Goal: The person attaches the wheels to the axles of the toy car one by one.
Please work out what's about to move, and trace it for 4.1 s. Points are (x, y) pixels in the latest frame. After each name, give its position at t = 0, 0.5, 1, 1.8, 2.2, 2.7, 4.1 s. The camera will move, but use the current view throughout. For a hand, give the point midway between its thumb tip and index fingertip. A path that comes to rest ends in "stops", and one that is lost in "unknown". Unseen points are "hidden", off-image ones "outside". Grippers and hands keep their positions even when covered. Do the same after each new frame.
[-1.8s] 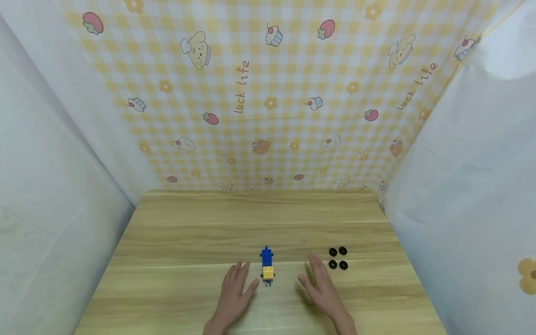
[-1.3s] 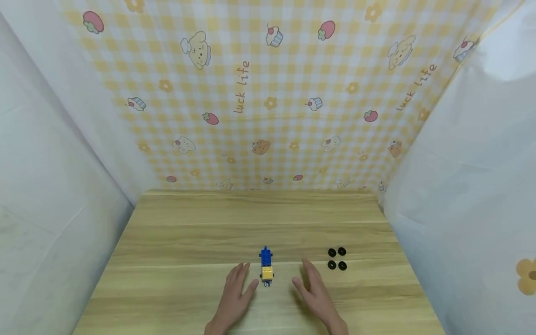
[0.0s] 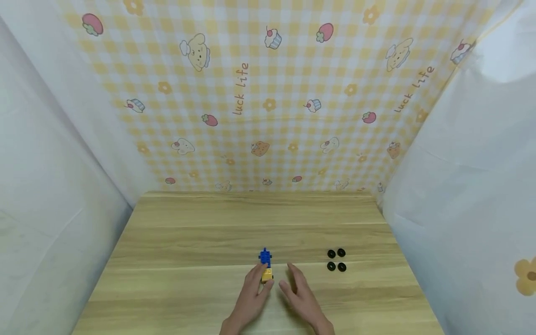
black toy wheel: (331, 266) (331, 266) (331, 266) (331, 266) (331, 266) (331, 266) (320, 269)
right hand: (282, 274) (275, 276) (271, 277) (269, 279) (284, 275) (323, 270) (319, 267)

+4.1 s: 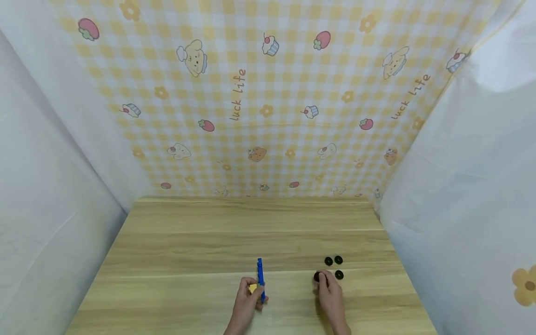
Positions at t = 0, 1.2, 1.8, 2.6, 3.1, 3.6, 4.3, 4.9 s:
blue and yellow toy car: (260, 281) (264, 276) (265, 276) (270, 281) (272, 279) (271, 275) (270, 274) (278, 277)
black toy wheel: (317, 276) (307, 270) (292, 280) (280, 291) (278, 291) (277, 285) (275, 282) hidden
left hand: (256, 285) (260, 277) (267, 284) (269, 288) (270, 286) (271, 283) (270, 281) (275, 289)
right hand: (316, 274) (306, 270) (289, 282) (277, 294) (275, 295) (274, 289) (274, 286) (272, 292)

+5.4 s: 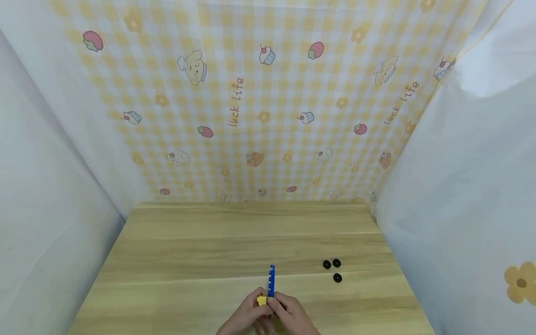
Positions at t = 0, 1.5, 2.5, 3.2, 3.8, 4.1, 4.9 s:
blue and yellow toy car: (270, 291) (274, 275) (260, 276) (259, 281) (260, 289) (262, 290) (264, 293)
black toy wheel: hidden hidden (264, 288) (259, 291) (259, 299) (260, 300) (264, 303)
left hand: (271, 308) (277, 284) (263, 281) (260, 284) (262, 291) stops
right hand: (267, 307) (274, 284) (297, 284) (337, 288) (333, 281) stops

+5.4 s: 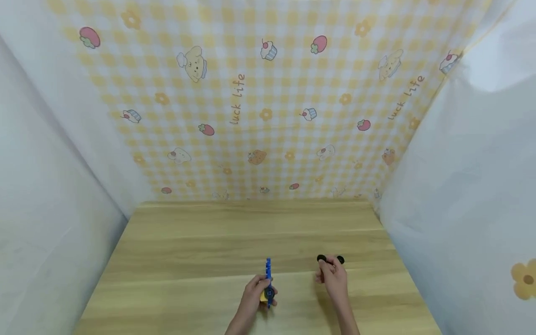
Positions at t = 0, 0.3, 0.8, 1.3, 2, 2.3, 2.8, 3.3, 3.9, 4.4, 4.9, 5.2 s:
blue and yellow toy car: (268, 283) (270, 261) (275, 242) (279, 248) (280, 254) (280, 257) (281, 259) (284, 264) (285, 269) (286, 272) (286, 274) (284, 277)
black toy wheel: (270, 292) (271, 270) (277, 252) (281, 260) (280, 266) (280, 268) (280, 271) (282, 277) (285, 282) (286, 286) (285, 288) (281, 289)
black toy wheel: (322, 259) (314, 247) (302, 240) (289, 240) (286, 241) (285, 243) (286, 245) hidden hidden hidden hidden (286, 260)
left hand: (270, 280) (270, 259) (275, 238) (278, 244) (278, 244) (279, 245) (280, 248) (283, 253) (284, 260) (286, 262) (287, 263) (282, 261)
right hand: (319, 263) (309, 249) (298, 243) (287, 241) (284, 242) (284, 244) (282, 249) (283, 250) (286, 255) (286, 258) stops

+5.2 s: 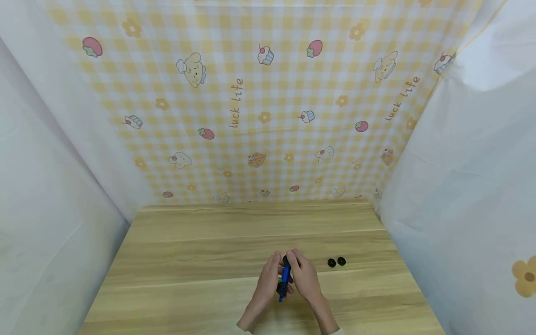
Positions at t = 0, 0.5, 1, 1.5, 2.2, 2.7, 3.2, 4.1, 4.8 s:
blue and yellow toy car: (285, 277) (283, 276) (285, 274) (284, 267) (281, 258) (283, 259) (285, 264) (278, 275) (276, 279)
black toy wheel: (286, 261) (284, 263) (288, 264) (290, 257) (290, 248) (292, 249) (294, 252) (284, 260) (277, 261)
left hand: (282, 262) (281, 266) (283, 269) (278, 265) (273, 259) (274, 259) (281, 263) (279, 257) (270, 261)
right hand: (284, 261) (282, 262) (286, 257) (290, 252) (277, 265) (276, 267) (283, 266) (275, 269) (275, 280)

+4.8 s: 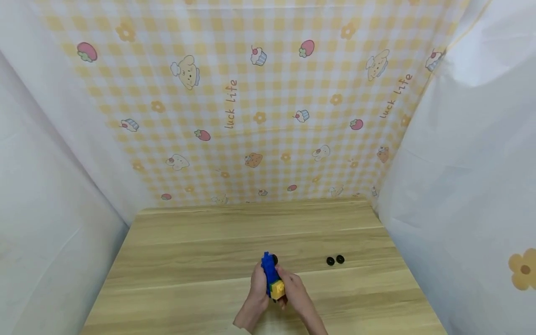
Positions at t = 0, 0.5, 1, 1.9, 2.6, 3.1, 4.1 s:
blue and yellow toy car: (273, 277) (269, 282) (272, 282) (271, 282) (274, 257) stops
black toy wheel: hidden hidden hidden (267, 293) (269, 267) stops
black toy wheel: (275, 260) (269, 266) (264, 270) (263, 270) (268, 242) (269, 242) hidden
black toy wheel: (330, 261) (330, 261) (330, 261) (323, 264) (289, 230) (281, 234) (278, 238)
left hand: (268, 260) (260, 258) (267, 261) (266, 259) (271, 233) (275, 230) (276, 233)
right hand: (272, 279) (297, 271) (320, 261) (322, 264) (287, 232) (281, 238) (276, 244)

